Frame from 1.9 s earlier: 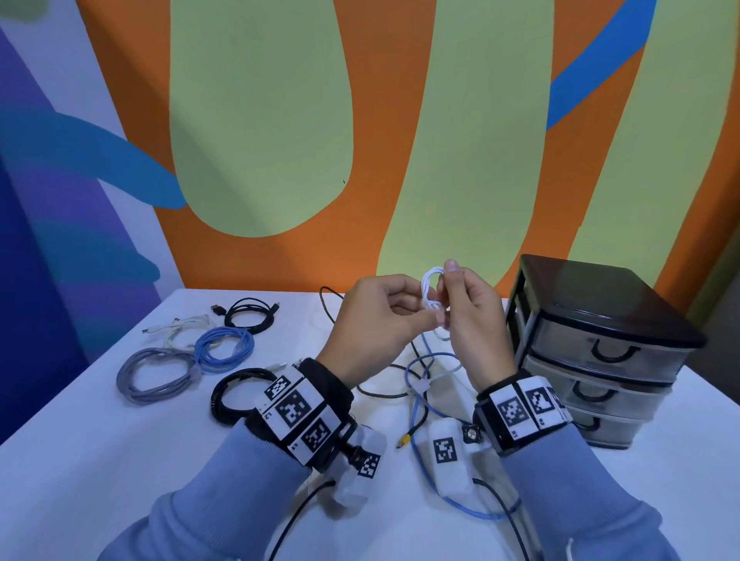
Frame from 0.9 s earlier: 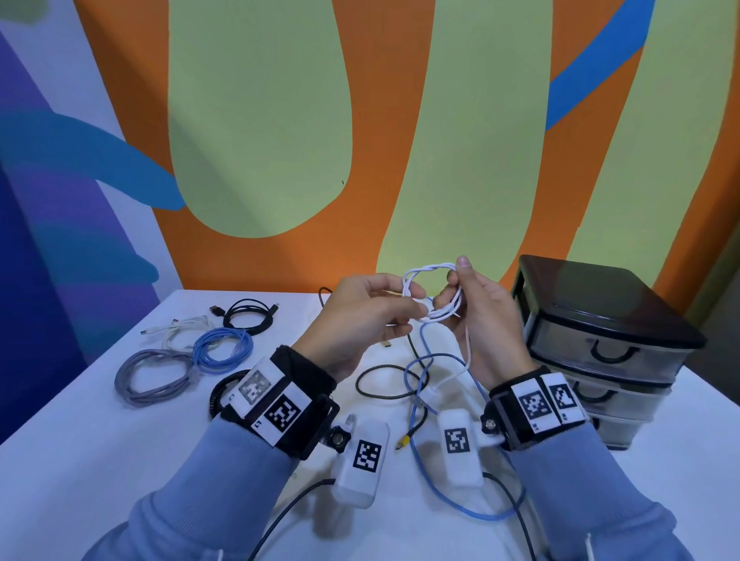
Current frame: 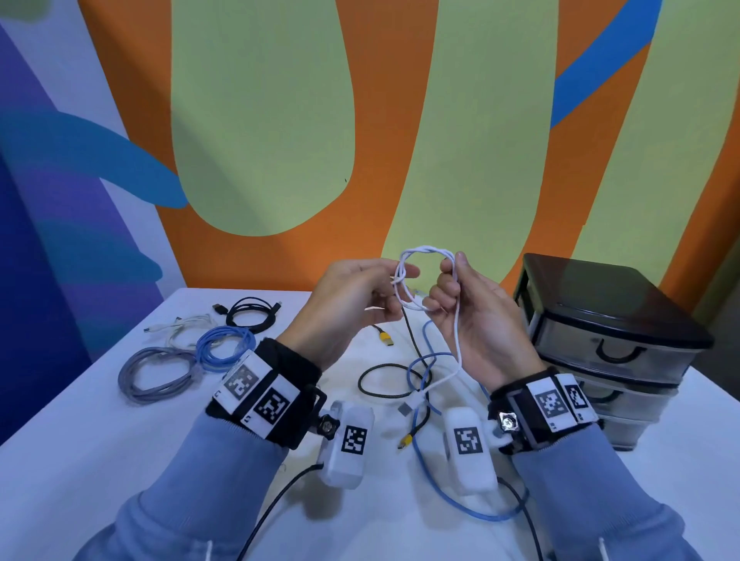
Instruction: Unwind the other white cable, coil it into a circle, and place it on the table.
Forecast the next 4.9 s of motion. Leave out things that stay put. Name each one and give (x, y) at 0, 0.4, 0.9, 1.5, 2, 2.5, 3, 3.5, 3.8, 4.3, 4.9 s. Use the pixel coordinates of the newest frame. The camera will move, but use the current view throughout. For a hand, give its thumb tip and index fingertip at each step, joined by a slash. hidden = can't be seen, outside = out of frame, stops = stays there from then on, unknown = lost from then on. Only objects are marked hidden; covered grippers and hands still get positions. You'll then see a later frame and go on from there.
white USB cable: (428, 283) (424, 296) (424, 300) (416, 301) (415, 294) (414, 301) (417, 300) (411, 309) (409, 308) (409, 320) (432, 308)
left hand: (381, 292)/(412, 282) (414, 253)/(396, 297) (414, 268)/(416, 280) (406, 285)/(408, 258) (395, 283)/(405, 245) (406, 291)/(411, 289) (412, 285)/(420, 258) (421, 292)/(413, 254) (400, 279)/(408, 243) (398, 289)/(400, 255) (397, 312)/(412, 294)
right hand: (460, 255)/(443, 270) (444, 261)/(431, 285) (446, 262)/(446, 283) (438, 271)/(424, 286) (442, 258)/(420, 278) (435, 264)/(415, 271) (441, 263)/(427, 267) (428, 275)/(408, 295) (424, 280)/(440, 307) (400, 309)/(388, 295) (436, 274)/(430, 299)

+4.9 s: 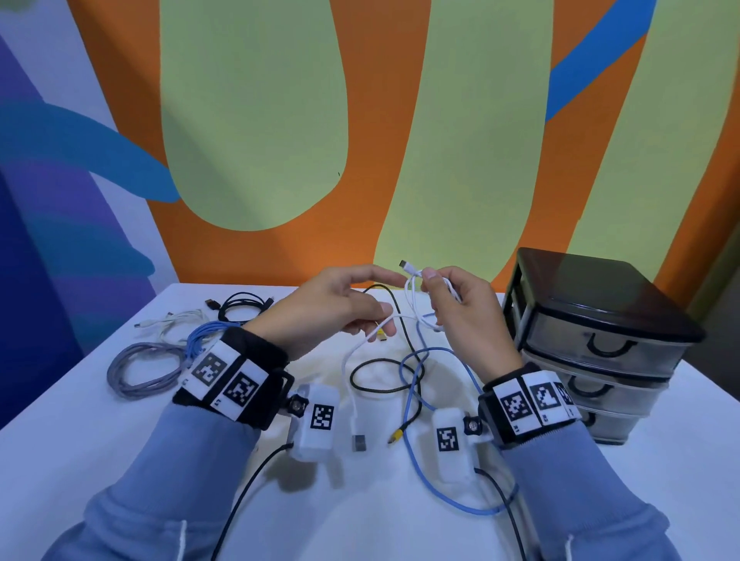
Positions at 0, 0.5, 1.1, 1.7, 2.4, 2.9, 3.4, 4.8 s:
white USB cable: (423, 302) (426, 294) (399, 304) (388, 309) (399, 306) (392, 313) (390, 314) (396, 289)
left hand: (388, 307)/(403, 288) (410, 293)/(410, 287) (387, 287)/(384, 302) (374, 294)/(389, 292) (381, 275)/(390, 265) (387, 284)/(390, 285) (384, 289)/(387, 286) (386, 280)/(388, 263)
right hand: (428, 268)/(422, 293) (435, 260)/(429, 286) (408, 275)/(402, 295) (403, 281)/(393, 301) (404, 282)/(397, 302) (399, 293)/(385, 300) (399, 294)/(394, 294) (382, 304)/(410, 302)

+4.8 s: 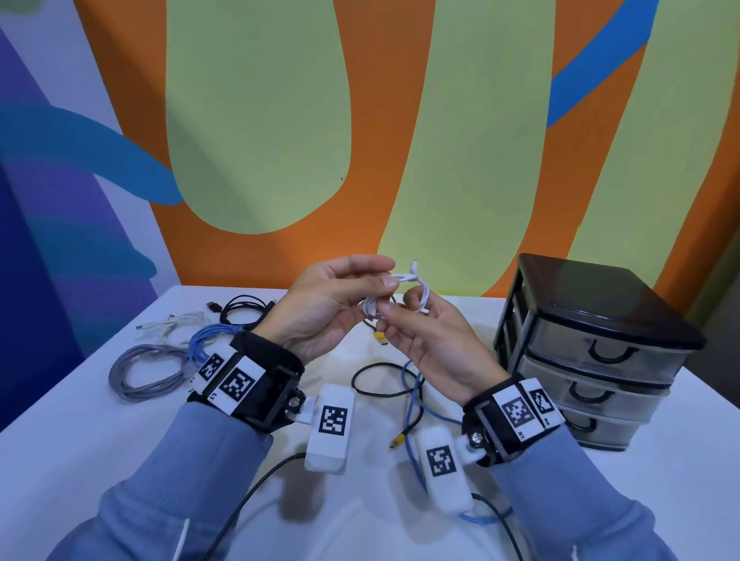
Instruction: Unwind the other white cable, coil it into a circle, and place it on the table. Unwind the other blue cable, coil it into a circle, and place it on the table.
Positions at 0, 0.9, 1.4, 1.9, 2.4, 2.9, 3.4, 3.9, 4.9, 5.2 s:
white USB cable: (399, 294) (381, 289) (378, 284) (391, 279) (404, 281) (395, 290) (379, 289) (367, 263) hidden hidden
blue ethernet cable: (413, 405) (413, 405) (413, 405) (413, 405) (413, 405) (413, 405) (413, 405) (413, 405) (423, 340) (432, 316)
left hand: (389, 285)/(391, 268) (366, 292)/(360, 290) (363, 295)/(369, 290) (354, 268)/(357, 258) (384, 254)/(358, 221) (383, 288)/(369, 268) (356, 274)/(361, 287) (349, 257)/(344, 255) (392, 274)/(375, 304) (402, 264)/(388, 283)
right hand: (384, 308)/(413, 307) (369, 326)/(385, 288) (383, 318)/(383, 290) (415, 272)/(407, 292) (427, 267)/(418, 294) (411, 281)/(402, 292) (392, 307)/(395, 282) (395, 302)/(408, 282) (416, 310)/(406, 295) (426, 288)/(428, 287)

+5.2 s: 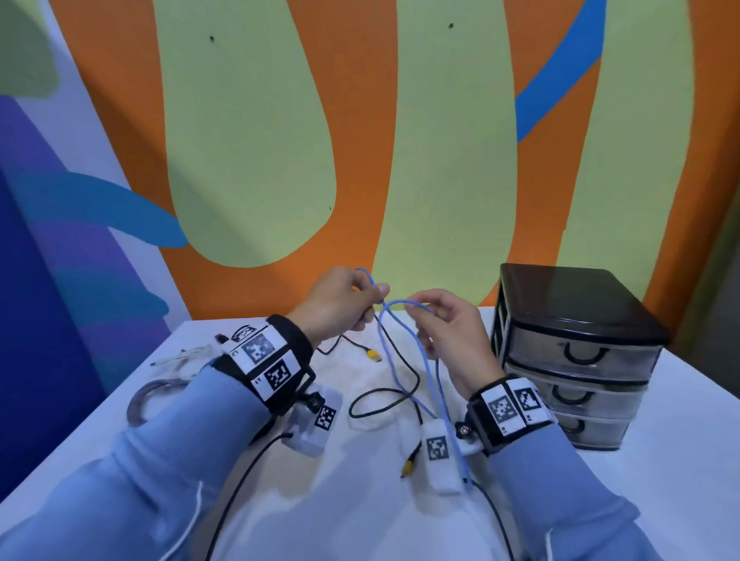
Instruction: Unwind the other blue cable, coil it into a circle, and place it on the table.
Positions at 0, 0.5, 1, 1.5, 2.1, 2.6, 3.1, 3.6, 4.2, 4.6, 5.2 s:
blue ethernet cable: (412, 333) (390, 327) (380, 378) (376, 423) (355, 433) outside (394, 533) (487, 364) (462, 395) (420, 348) (430, 366)
black cable with yellow plugs: (395, 393) (395, 393) (395, 393) (395, 393) (395, 393) (395, 393) (395, 393) (395, 393) (395, 393) (351, 466) (352, 474)
left hand: (385, 285)/(373, 305) (337, 231)/(348, 246) (321, 217)/(336, 234) (312, 317)/(319, 332) (281, 257)/(299, 267) (400, 268)/(396, 279) (356, 288)/(366, 309) (358, 295)/(366, 310) (474, 389)/(437, 421) (360, 244)/(338, 272) (431, 365)/(405, 394)
right hand: (410, 306)/(411, 305) (428, 300)/(424, 308) (408, 309)/(407, 309) (413, 295)/(445, 326) (454, 354)/(449, 300) (399, 254)/(406, 297) (424, 285)/(418, 335) (438, 289)/(388, 312) (453, 253)/(422, 253) (435, 278)/(412, 318) (415, 306)/(384, 296)

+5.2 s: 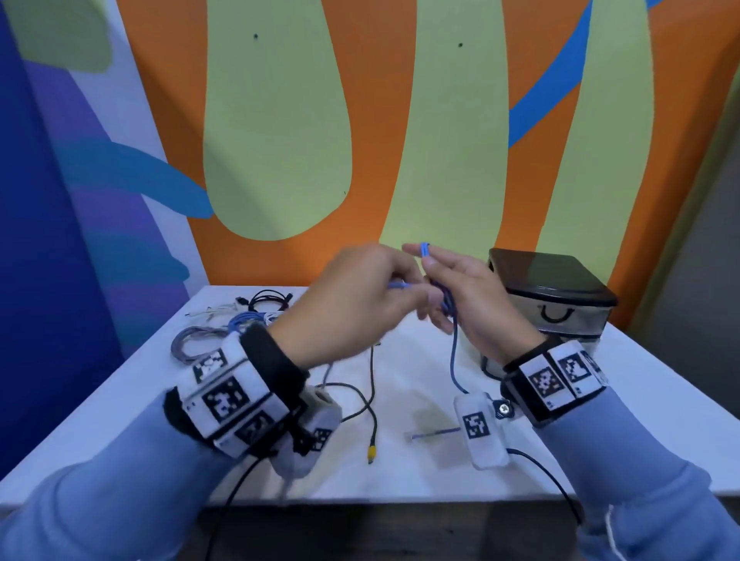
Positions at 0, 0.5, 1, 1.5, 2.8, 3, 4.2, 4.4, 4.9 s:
blue ethernet cable: (439, 289) (415, 284) (409, 278) (406, 286) (400, 289) (406, 288) (411, 286) (411, 284) (415, 279)
black cable with yellow plugs: (364, 396) (372, 365) stops
left hand: (438, 293)/(420, 312) (392, 236)/(403, 231) (397, 275)/(400, 254) (410, 272)/(412, 260) (383, 272)/(382, 271) (386, 273)/(392, 254) (370, 262)/(380, 268) (378, 262)/(386, 266) (417, 294)/(416, 290)
right hand: (425, 261)/(402, 254) (433, 247)/(436, 273) (422, 244)/(417, 261) (420, 259)/(406, 281) (408, 265)/(401, 287) (418, 264)/(411, 286) (429, 269)/(425, 268) (426, 268)/(407, 264) (420, 263)/(408, 256)

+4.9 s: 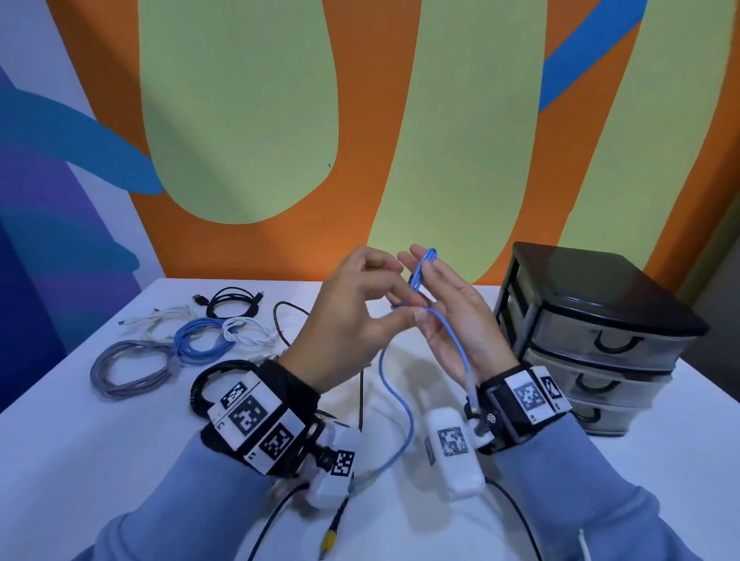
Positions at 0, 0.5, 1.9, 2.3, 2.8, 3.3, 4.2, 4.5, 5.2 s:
blue ethernet cable: (420, 287) (381, 289) (392, 325) (394, 318) (404, 321) (398, 318) (443, 292) (434, 291) (395, 307)
left hand: (423, 311)/(423, 305) (378, 294)/(372, 271) (387, 279)/(396, 275) (393, 298)/(401, 286) (385, 297)/(400, 282) (391, 294)/(380, 283) (404, 314)/(407, 292) (357, 248)/(399, 267) (392, 293)/(367, 271)
right hand: (427, 265)/(410, 253) (391, 276)/(369, 275) (399, 291)/(380, 290) (405, 272)/(385, 304) (405, 272)/(404, 296) (409, 282)/(393, 284) (454, 256)/(456, 280) (453, 258)/(448, 280) (408, 274)/(414, 295)

